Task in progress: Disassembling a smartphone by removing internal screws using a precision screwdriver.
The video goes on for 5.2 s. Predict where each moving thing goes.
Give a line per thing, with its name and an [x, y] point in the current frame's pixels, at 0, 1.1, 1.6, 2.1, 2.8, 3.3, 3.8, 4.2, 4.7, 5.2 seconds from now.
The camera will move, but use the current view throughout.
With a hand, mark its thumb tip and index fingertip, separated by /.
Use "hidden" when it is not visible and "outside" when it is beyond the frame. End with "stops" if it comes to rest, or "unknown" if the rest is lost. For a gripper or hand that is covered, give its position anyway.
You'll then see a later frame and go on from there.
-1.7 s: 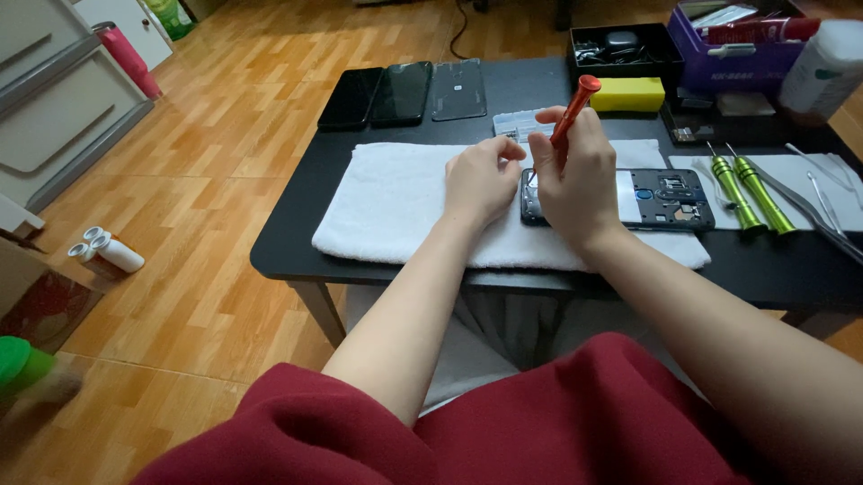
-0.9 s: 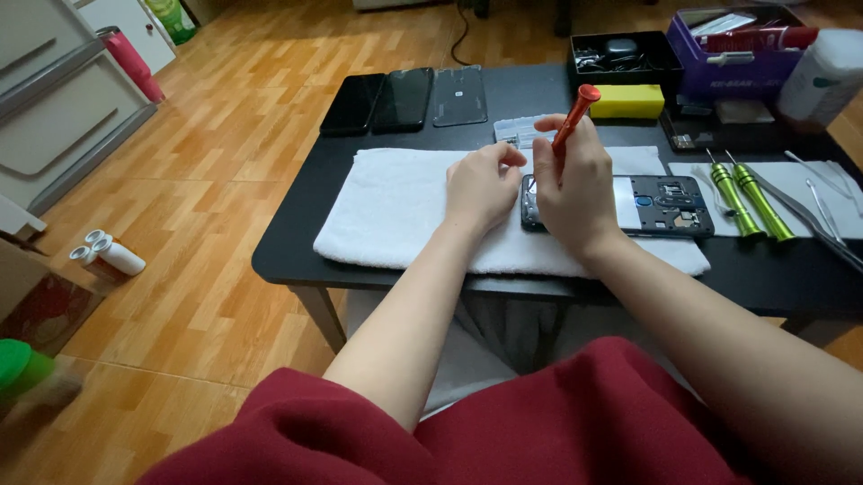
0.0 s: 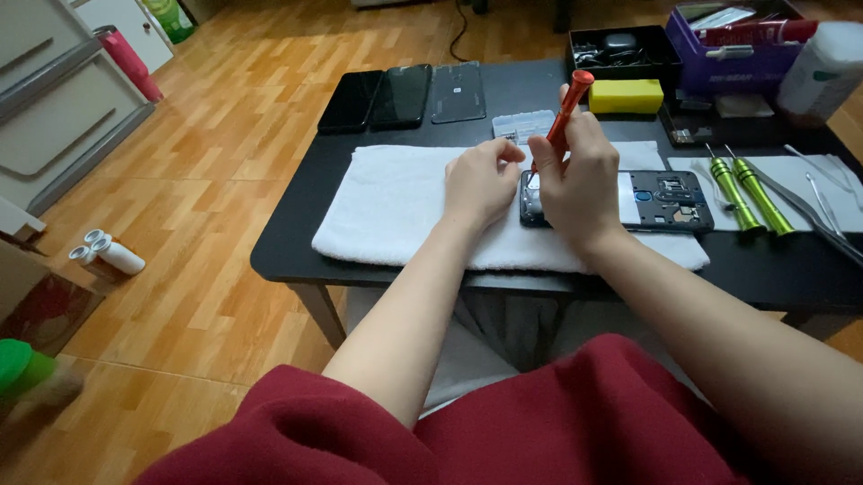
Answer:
red precision screwdriver: [560, 125] [559, 135] [556, 139] [556, 132] [547, 123] [551, 127] [556, 139] [563, 126] [569, 129] [596, 123]
left hand: [512, 163]/[521, 155] [514, 164]/[522, 155] [512, 164]/[521, 156] [513, 164]/[523, 155] [528, 164]/[531, 161] [530, 166]/[534, 165] [530, 163]/[532, 166] [522, 165]/[530, 157] [514, 186]/[531, 178] [532, 187]/[529, 187]
right hand: [531, 134]/[550, 107] [546, 140]/[540, 137] [530, 146]/[539, 149] [537, 137]/[540, 126] [536, 138]/[534, 129] [541, 145]/[536, 135] [525, 136]/[536, 151] [554, 127]/[548, 123] [575, 130]/[561, 124] [599, 121]/[585, 115]

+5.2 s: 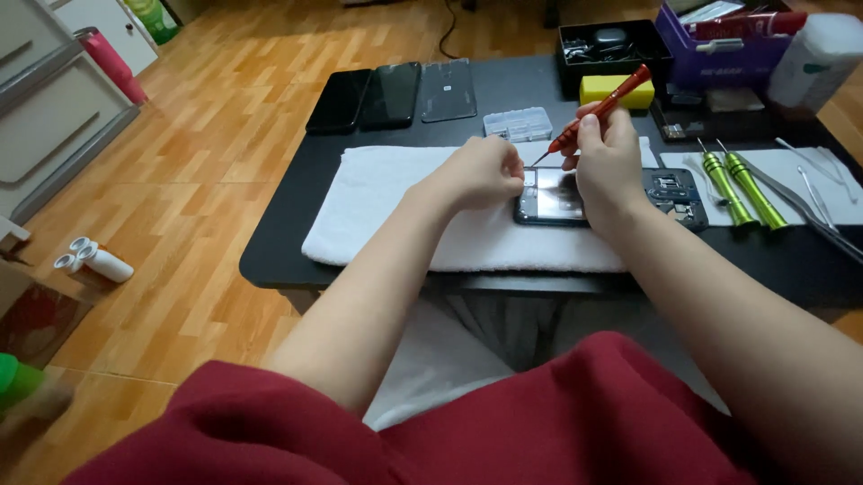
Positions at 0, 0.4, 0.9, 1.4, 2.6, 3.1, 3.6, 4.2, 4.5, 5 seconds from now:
red precision screwdriver: [587, 120] [594, 118] [594, 118] [593, 118] [587, 119] [586, 120] [576, 125] [565, 131] [544, 126] [518, 130]
left hand: [524, 186]/[521, 186] [506, 185]/[517, 177] [509, 187]/[517, 177] [509, 184]/[515, 174] [480, 133]/[492, 123] [479, 126]/[492, 118] [491, 135]/[493, 128] [517, 163]/[523, 161] [517, 162]/[523, 159] [520, 169]/[516, 158]
right hand: [590, 118]/[576, 113] [596, 114]/[581, 109] [596, 116]/[581, 111] [593, 115]/[582, 111] [583, 120]/[573, 117] [582, 121]/[570, 118] [569, 118]/[562, 125] [548, 122]/[545, 134] [521, 127]/[537, 139] [500, 154]/[513, 155]

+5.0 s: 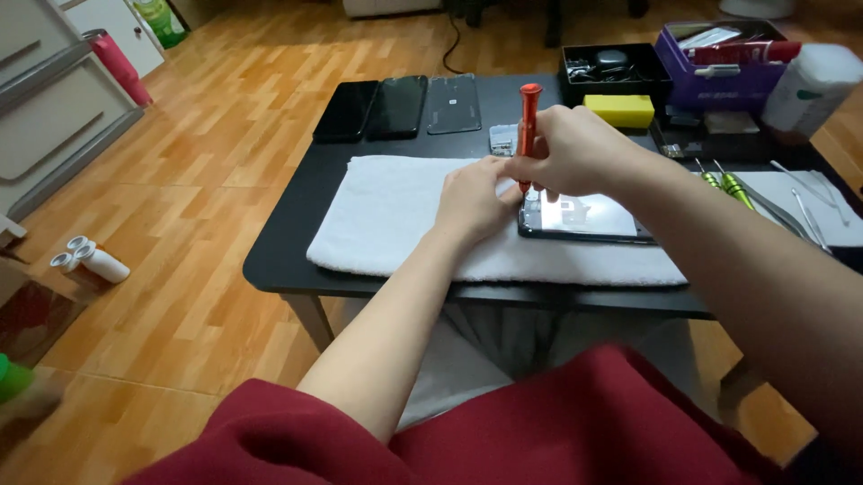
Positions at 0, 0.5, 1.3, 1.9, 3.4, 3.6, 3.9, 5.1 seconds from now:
red precision screwdriver: [527, 144] [521, 147] [538, 153] [530, 138] [544, 144] [538, 142] [537, 142] [557, 151]
right hand: [509, 167]/[522, 168] [509, 175]/[509, 172] [526, 196]/[520, 187] [514, 171]/[510, 191] [513, 165]/[516, 186] [508, 161]/[516, 185] [515, 171]/[518, 169] [522, 186]/[540, 190]

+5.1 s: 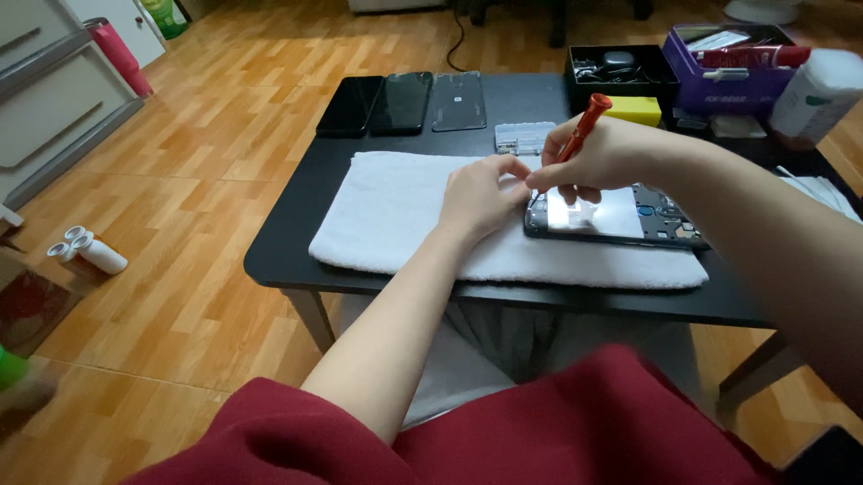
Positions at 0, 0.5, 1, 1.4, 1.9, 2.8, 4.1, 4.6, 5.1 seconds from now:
right hand: [530, 185]/[548, 190] [529, 188]/[533, 191] [521, 168]/[547, 183] [539, 196]/[532, 181] [513, 170]/[529, 187] [542, 201]/[536, 190] [550, 201]/[535, 190] [514, 173]/[531, 191] [528, 184]/[551, 184]

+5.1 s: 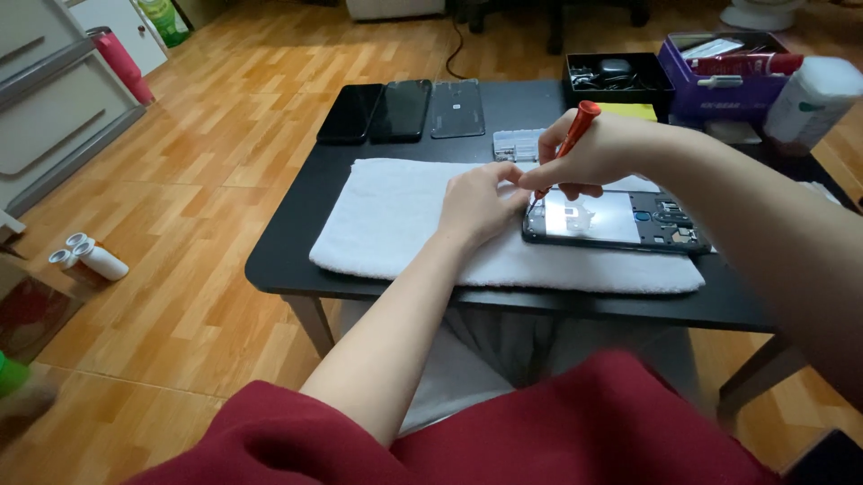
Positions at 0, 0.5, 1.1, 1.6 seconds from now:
right hand: [525, 189]/[548, 190] [548, 205]/[531, 196] [507, 168]/[527, 190] [542, 202]/[542, 197]

